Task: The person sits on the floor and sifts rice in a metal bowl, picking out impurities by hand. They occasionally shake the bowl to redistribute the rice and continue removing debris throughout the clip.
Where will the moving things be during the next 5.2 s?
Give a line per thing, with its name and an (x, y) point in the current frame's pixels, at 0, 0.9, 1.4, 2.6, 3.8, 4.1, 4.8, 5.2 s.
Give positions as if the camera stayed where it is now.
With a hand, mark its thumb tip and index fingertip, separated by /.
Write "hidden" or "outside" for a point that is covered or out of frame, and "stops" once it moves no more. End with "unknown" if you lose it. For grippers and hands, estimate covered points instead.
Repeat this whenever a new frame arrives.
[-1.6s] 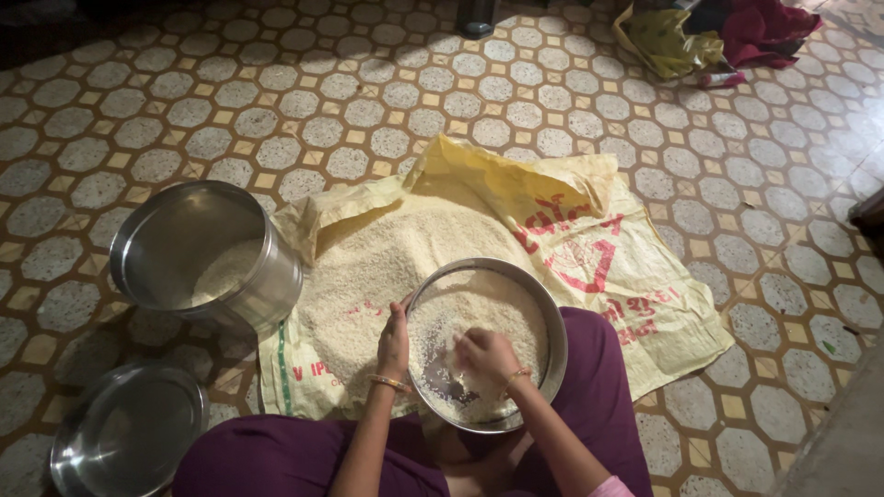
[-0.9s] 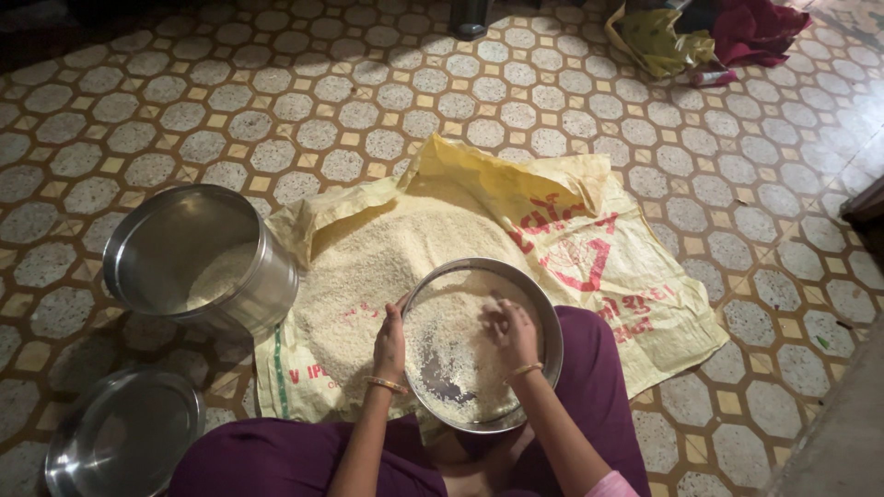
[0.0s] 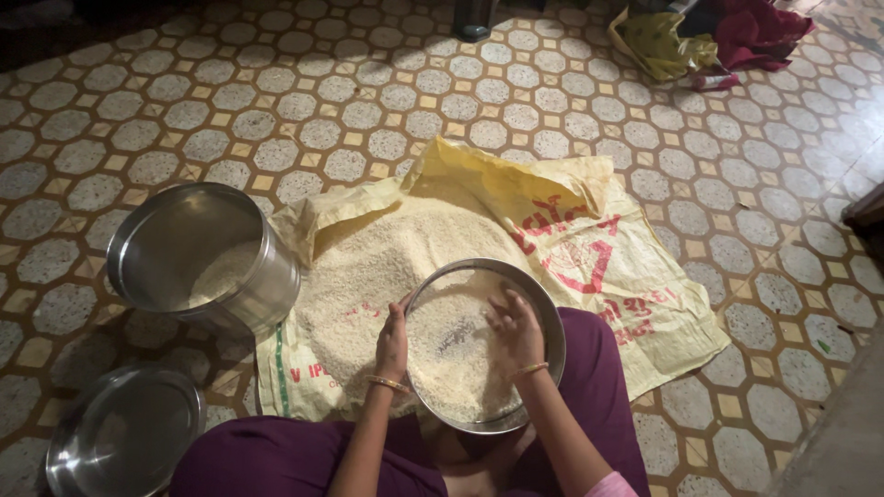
round metal sieve with rice: (483, 345) (484, 345) (485, 348) (485, 346) (479, 366) stops
left hand: (393, 305)/(413, 292) (394, 305)/(414, 290) (393, 306)/(414, 290) (396, 306)/(410, 292) (379, 298)/(420, 292) (376, 298)/(420, 294) (373, 299)/(418, 294) (380, 300)/(422, 296)
right hand: (511, 299)/(500, 290) (488, 302)/(474, 294) (441, 352)/(427, 362) (537, 288)/(537, 274) (453, 332)/(440, 339) (443, 353)/(436, 365) (419, 383)/(412, 373) (449, 345)/(448, 313)

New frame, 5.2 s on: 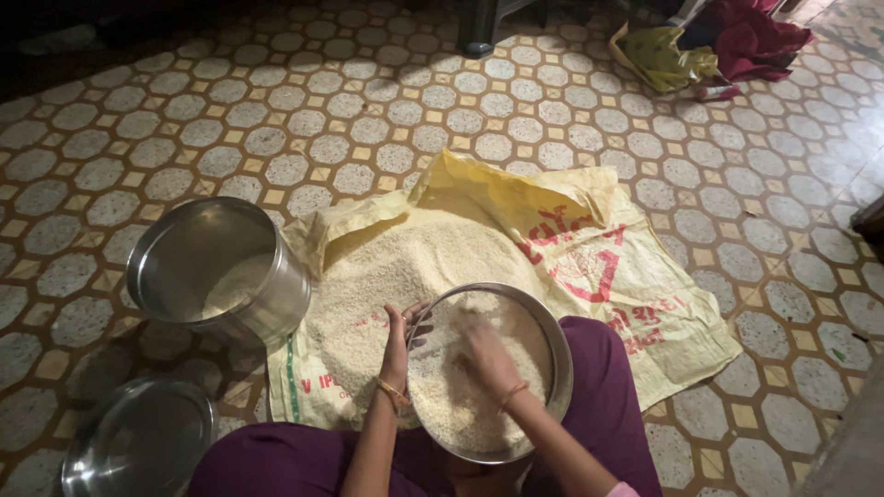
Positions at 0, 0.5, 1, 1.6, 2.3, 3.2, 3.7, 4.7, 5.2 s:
right hand: (456, 353)/(455, 321) (443, 403)/(430, 407) (466, 328)/(460, 315) (450, 374)/(441, 368) (490, 335)/(486, 321) (480, 334)/(471, 324) (455, 363)/(448, 348) (484, 340)/(519, 314) (431, 403)/(414, 376)

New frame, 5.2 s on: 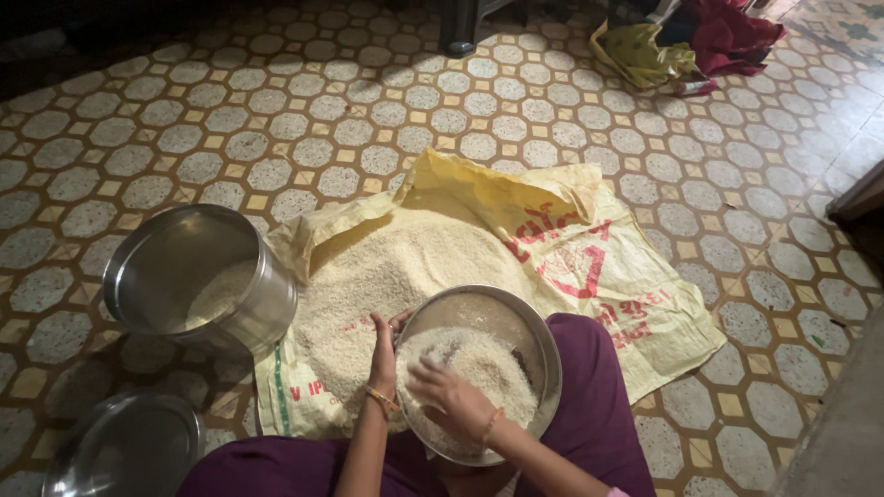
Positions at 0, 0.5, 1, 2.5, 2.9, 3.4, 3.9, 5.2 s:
right hand: (420, 408)/(403, 382) (473, 368)/(466, 362) (430, 435)/(426, 412) (441, 407)/(418, 386) (489, 371)/(478, 351) (487, 365)/(482, 353) (519, 380)/(519, 370) (495, 364)/(488, 367)

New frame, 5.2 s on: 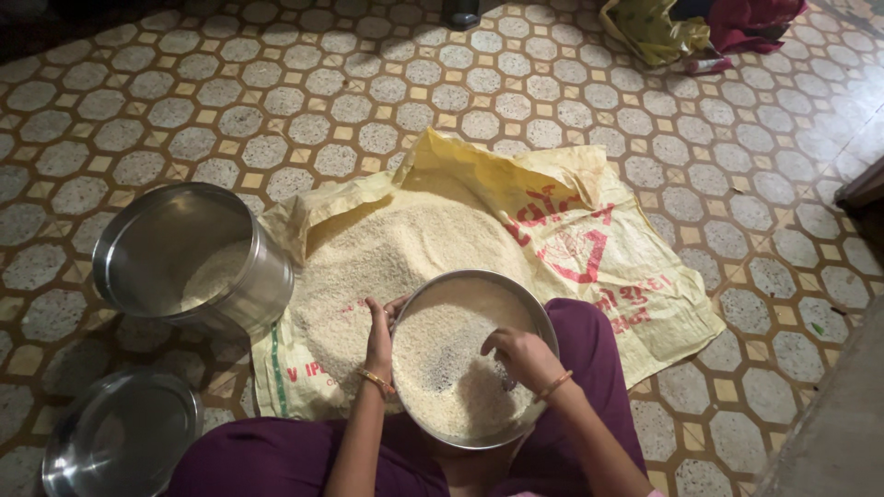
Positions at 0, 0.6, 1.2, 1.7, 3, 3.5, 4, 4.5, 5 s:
round metal sieve with rice: (475, 359) (474, 358) (475, 357) (476, 361) (403, 284) (418, 282) (442, 278) (446, 279) (425, 276)
left hand: (367, 300)/(410, 296) (365, 299)/(411, 296) (366, 300)/(410, 296) (406, 304)/(415, 292) (338, 284)/(339, 280) (352, 277)/(357, 287) (379, 284)/(376, 274) (376, 286)/(370, 274) (357, 284)/(356, 278)
right hand: (493, 349)/(485, 351) (460, 369)/(453, 365) (414, 366)/(408, 327) (487, 341)/(480, 333) (501, 275)/(479, 272) (513, 275)/(485, 275) (534, 273)/(501, 278) (526, 276)/(500, 277) (485, 299)/(495, 272)

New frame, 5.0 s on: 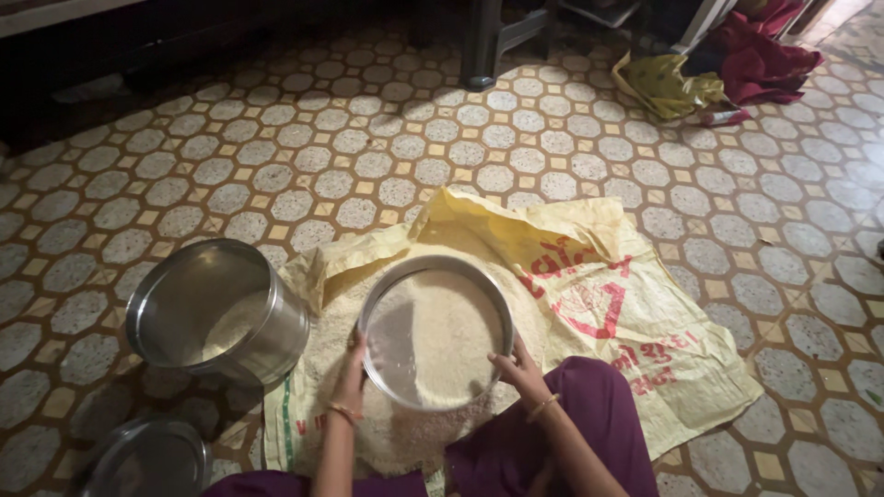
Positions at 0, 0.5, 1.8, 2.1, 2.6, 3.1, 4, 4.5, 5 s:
round metal sieve with rice: (435, 333) (413, 348) (446, 330) (476, 343) (472, 339) (464, 331) (407, 349) (417, 347) (445, 320)
left hand: (366, 341)/(369, 334) (349, 336)/(359, 336) (381, 344)/(382, 335) (414, 360)/(403, 342) (404, 345)/(400, 332) (399, 344)/(388, 329) (351, 343)/(361, 345) (355, 340)/(364, 344) (397, 346)/(373, 330)
right hand: (494, 358)/(506, 330) (519, 342)/(490, 336) (502, 356)/(515, 321) (556, 323)/(529, 325) (559, 329)/(525, 327) (544, 332)/(524, 318) (521, 337)/(492, 335) (539, 332)/(496, 328) (491, 356)/(500, 336)

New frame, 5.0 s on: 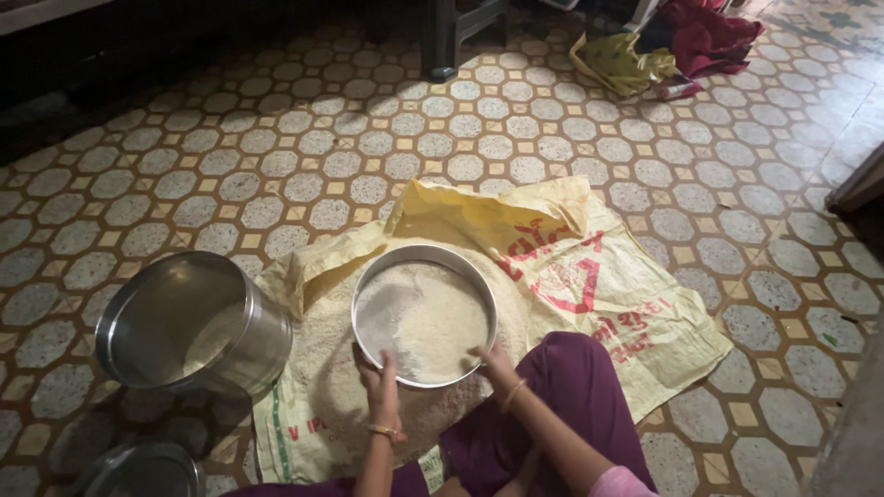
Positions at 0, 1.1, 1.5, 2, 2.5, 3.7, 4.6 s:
round metal sieve with rice: (424, 316) (422, 343) (446, 346) (446, 375) (462, 393) stops
left hand: (378, 347)/(353, 333) (352, 340)/(354, 336) (378, 351)/(376, 346) (381, 357)/(377, 332) (393, 358)/(393, 334) (399, 354)/(401, 334) (402, 352)/(404, 334)
right hand: (472, 348)/(480, 327) (518, 321)/(480, 339) (530, 328)/(497, 329) (555, 328)/(538, 325) (467, 444)/(454, 437) (477, 397)/(463, 385) (485, 354)/(495, 326)

